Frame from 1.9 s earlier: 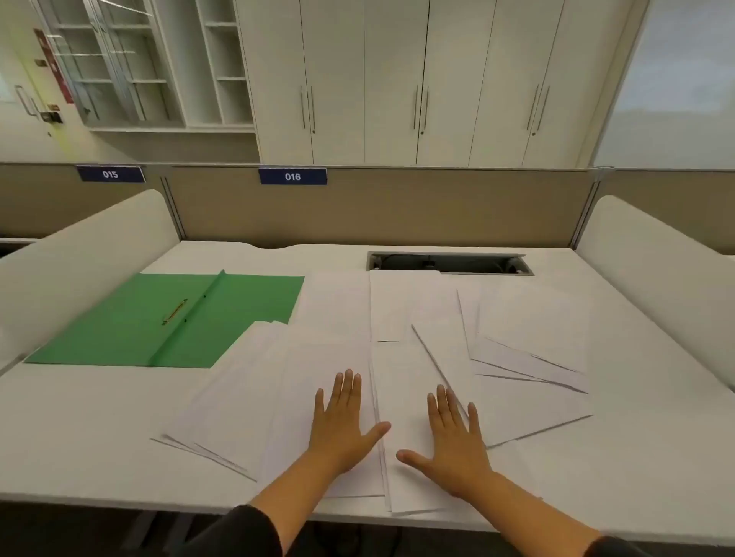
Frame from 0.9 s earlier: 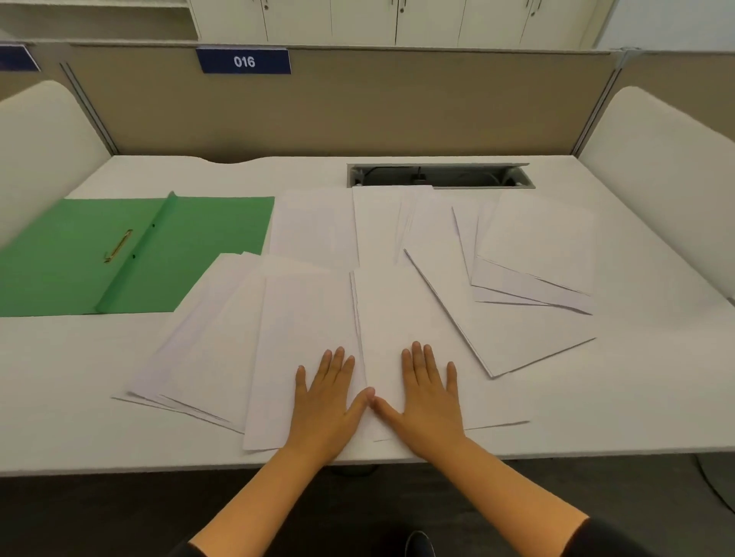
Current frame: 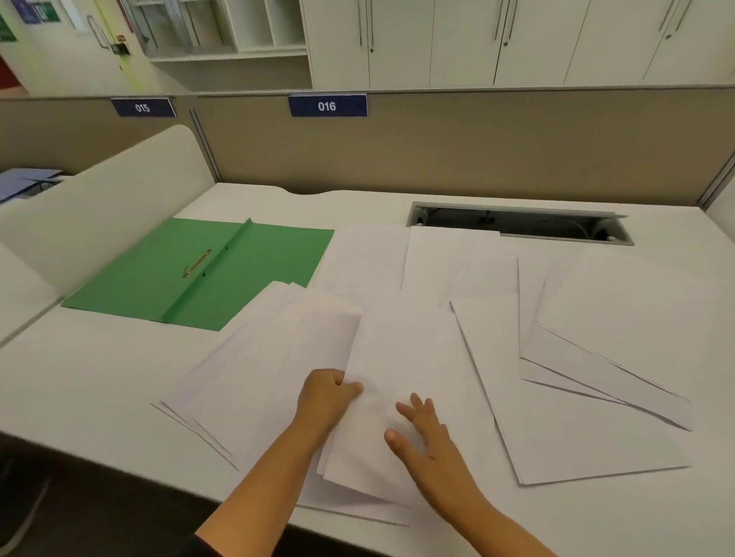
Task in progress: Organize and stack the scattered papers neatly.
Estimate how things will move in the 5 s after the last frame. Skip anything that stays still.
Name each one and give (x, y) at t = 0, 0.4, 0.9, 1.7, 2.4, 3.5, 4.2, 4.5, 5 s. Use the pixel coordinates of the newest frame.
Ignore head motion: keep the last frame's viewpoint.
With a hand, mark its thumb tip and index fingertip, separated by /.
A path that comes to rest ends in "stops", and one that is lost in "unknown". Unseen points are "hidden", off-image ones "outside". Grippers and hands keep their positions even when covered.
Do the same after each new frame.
stack of white papers: (402, 396) (350, 346) (380, 298) (444, 368) (429, 405) (407, 406) (391, 403) (420, 418) (404, 445)
white paper sheet: (316, 396) (316, 396) (316, 396) (316, 396) (278, 323) hidden hidden hidden hidden
few white paper sheets: (255, 379) (255, 379) (255, 379) (255, 379) (255, 379) (271, 386) (250, 275) (305, 325) (349, 371)
left hand: (362, 384)/(360, 396) (303, 361)/(298, 348) (320, 333)/(320, 308) (307, 381)/(273, 346) (229, 283)/(234, 287) (275, 360)/(240, 341) (226, 257)/(215, 277) (277, 302)/(265, 313) (322, 337)/(308, 344)
right hand: (382, 423)/(391, 396) (415, 378)/(452, 348) (391, 331)/(419, 309) (476, 364)/(487, 364) (481, 396)/(491, 382) (460, 392)/(471, 381) (444, 389)/(458, 373) (446, 372)/(448, 374) (453, 352)/(448, 371)

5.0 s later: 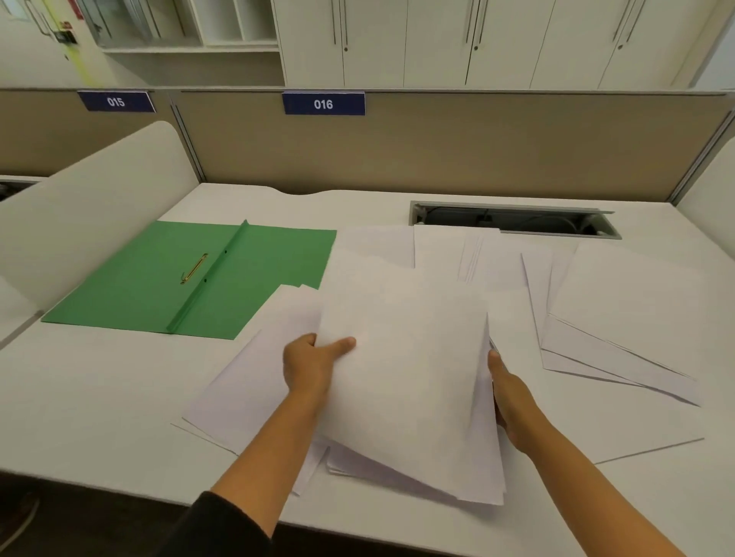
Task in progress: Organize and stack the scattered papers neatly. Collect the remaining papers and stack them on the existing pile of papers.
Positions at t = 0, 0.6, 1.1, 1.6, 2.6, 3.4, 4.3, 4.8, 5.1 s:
stack of white papers: (442, 442) (427, 399) (423, 396) (421, 392) (423, 393) (412, 296) (420, 316) (461, 340) (488, 341)
small bunch of white sheets: (255, 385) (255, 385) (287, 382) (275, 283) hidden hidden hidden hidden hidden
left hand: (357, 340)/(342, 348) (364, 352)/(359, 357) (281, 360)/(230, 345) (237, 254)/(222, 251) (386, 359)/(349, 326) (371, 310)/(375, 275) (378, 320)/(380, 314) (429, 336)/(418, 329) (460, 339)/(447, 335)
right hand: (487, 348)/(476, 366) (469, 391)/(478, 366) (472, 388)/(476, 366) (469, 386)/(476, 364) (468, 388)/(468, 368) (455, 312)/(462, 284) (456, 321)/(473, 311) (602, 339)/(614, 335) (670, 338)/(695, 347)

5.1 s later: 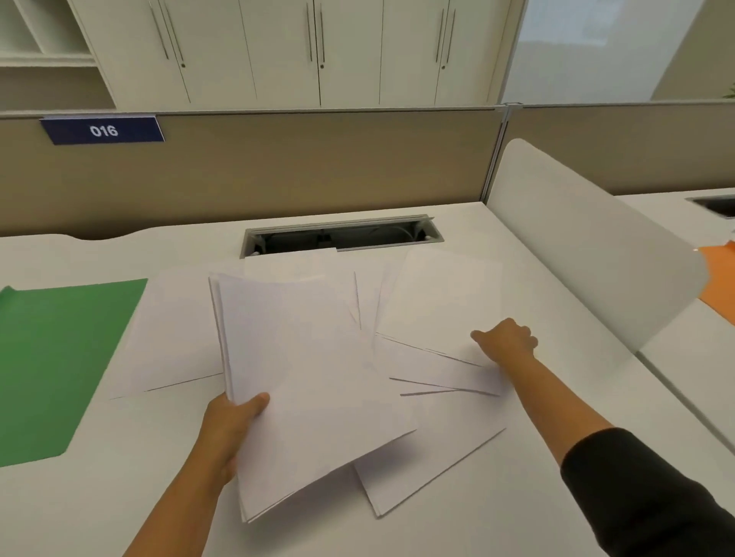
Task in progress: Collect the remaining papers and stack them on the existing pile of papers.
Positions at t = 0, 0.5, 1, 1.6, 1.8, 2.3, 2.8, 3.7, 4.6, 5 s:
stack of white papers: (304, 385) (312, 393) (296, 412) (297, 407) (295, 406) (297, 408) (295, 408) (292, 460) (295, 409) (292, 410)
white paper sheet: (442, 304) (435, 302) (377, 303) hidden hidden hidden hidden hidden hidden hidden
fanned white paper sheets: (431, 368) (431, 368) (431, 368) (431, 368) (430, 312) (430, 316) (417, 329) (323, 332) hidden hidden
thin pile of white sheets: (427, 442) (427, 442) (427, 442) (427, 442) (427, 442) (427, 442) (427, 442) (427, 442) (425, 416) (417, 397)
left hand: (267, 394)/(260, 389) (276, 401)/(262, 399) (254, 396)/(260, 404) (253, 416)/(259, 409) (254, 414)/(259, 407) (254, 415)/(258, 408) (255, 417)/(256, 408) (224, 374)/(255, 394) (253, 417)/(254, 415) (254, 415)/(254, 411)
right hand: (474, 335)/(496, 337) (483, 334)/(493, 331) (436, 339)/(439, 343) (442, 332)/(469, 326) (452, 342)/(490, 331) (483, 345)/(486, 349) (474, 361)/(483, 349) (402, 347)/(398, 352) (426, 373)/(453, 349) (441, 364)/(443, 360)

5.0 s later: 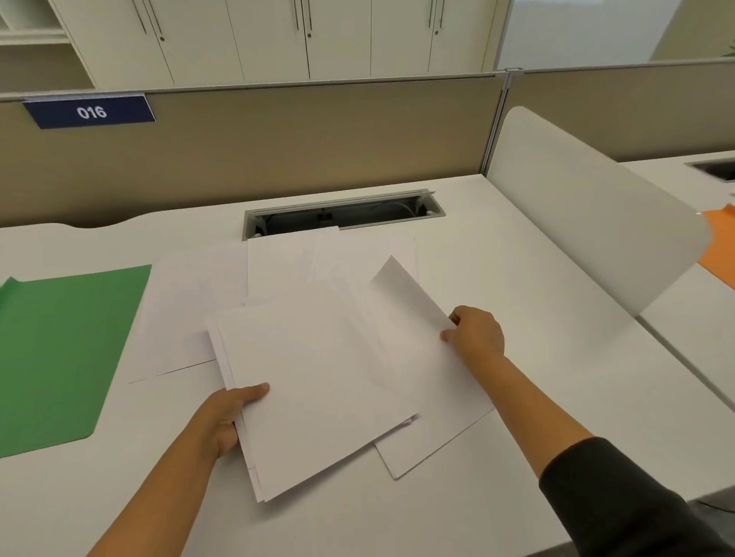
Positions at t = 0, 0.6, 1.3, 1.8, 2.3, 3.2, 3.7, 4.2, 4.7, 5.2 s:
stack of white papers: (308, 385) (308, 385) (312, 386) (293, 397) (321, 369) (294, 308) (288, 317) (295, 311) (297, 306) (280, 370)
thin pile of white sheets: (427, 368) (429, 368) (450, 267) (344, 377) hidden hidden hidden hidden hidden hidden
left hand: (272, 391)/(271, 388) (271, 392)/(271, 389) (273, 391)/(273, 389) (269, 371)/(269, 375) (276, 377)/(265, 364) (207, 252)/(211, 219) (181, 218)/(192, 224) (230, 301)/(231, 267) (265, 346)/(259, 317) (247, 386)/(239, 373)
right hand: (449, 335)/(451, 331) (446, 333)/(449, 325) (511, 268)/(517, 260) (391, 339)/(394, 341) (363, 336)/(386, 314) (345, 302)/(348, 266) (348, 302)/(349, 271) (346, 301)/(341, 272) (346, 315)/(345, 294) (351, 339)/(371, 327)

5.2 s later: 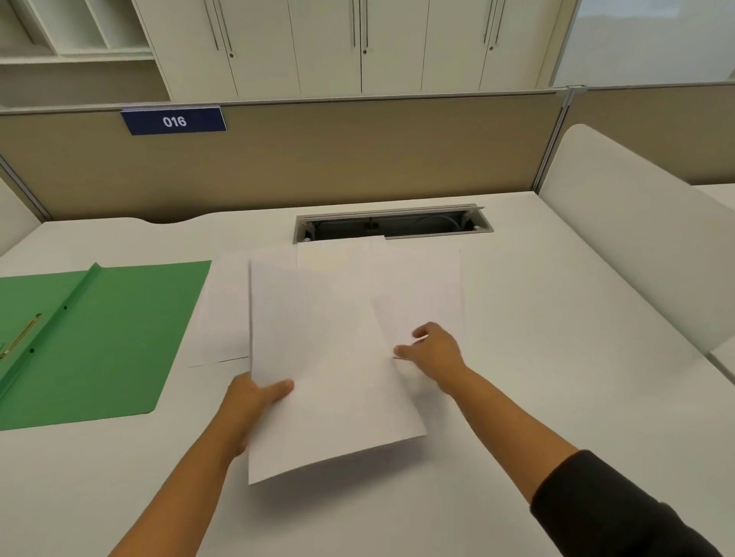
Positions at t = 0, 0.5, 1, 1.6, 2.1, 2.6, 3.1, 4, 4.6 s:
stack of white papers: (325, 370) (312, 393) (314, 398) (308, 399) (312, 396) (316, 397) (319, 396) (305, 346) (288, 312)
white paper sheets: (419, 296) (401, 306) (424, 264) (219, 398) hidden hidden hidden hidden hidden
white paper sheet: hidden hidden (359, 309) (359, 309) (359, 309) (389, 292) (393, 242) hidden hidden
left hand: (294, 382)/(286, 369) (282, 406)/(274, 395) (283, 410)/(281, 401) (279, 395)/(283, 397) (279, 412)/(280, 404) (280, 411)/(282, 404) (279, 408)/(282, 405) (253, 366)/(256, 356) (237, 334)/(246, 319)
right hand: (394, 348)/(414, 337) (446, 337)/(456, 338) (504, 305)/(503, 309) (400, 391)/(396, 389) (401, 354)/(414, 342) (428, 318)/(446, 312) (458, 271)/(458, 272) (331, 347)/(361, 337) (294, 353)/(332, 319)

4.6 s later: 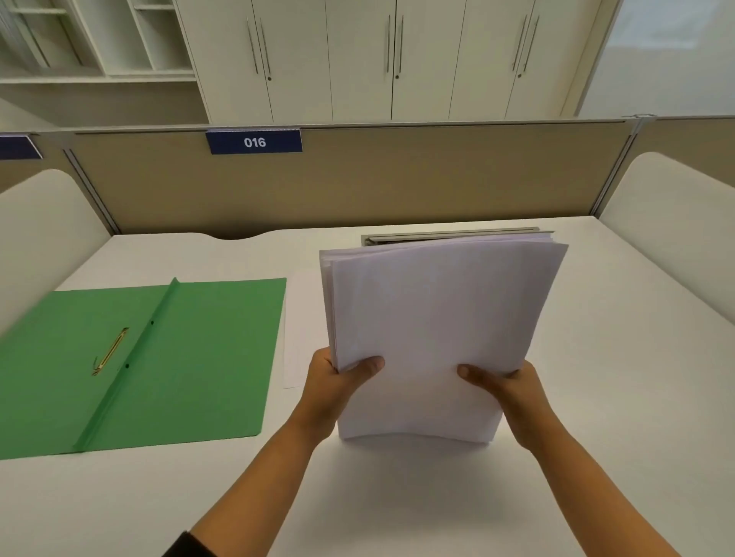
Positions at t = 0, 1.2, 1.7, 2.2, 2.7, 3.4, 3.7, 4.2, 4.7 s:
stack of white papers: (431, 339) (511, 380) (484, 388) (474, 430) (480, 383) (473, 382) (476, 382) (481, 431) (476, 380)
white paper sheet: hidden (421, 308) (394, 262) (465, 342) hidden hidden hidden hidden hidden
white paper sheet: (305, 322) (305, 322) (305, 322) (305, 322) (305, 322) (355, 320) (363, 258) (473, 359) hidden
left hand: (382, 360)/(382, 344) (407, 337)/(386, 323) (355, 287)/(360, 289) (405, 364)/(408, 354) (420, 378)/(407, 367) (321, 356)/(307, 345) (318, 284)/(321, 278) (402, 376)/(409, 372) (423, 398)/(411, 383)
right hand: (458, 384)/(463, 346) (542, 386)/(555, 385) (512, 390)/(525, 387) (541, 339)/(518, 379) (507, 385)/(512, 394) (503, 381)/(510, 388) (503, 382)/(510, 389) (547, 342)/(514, 374) (504, 383)/(508, 387)

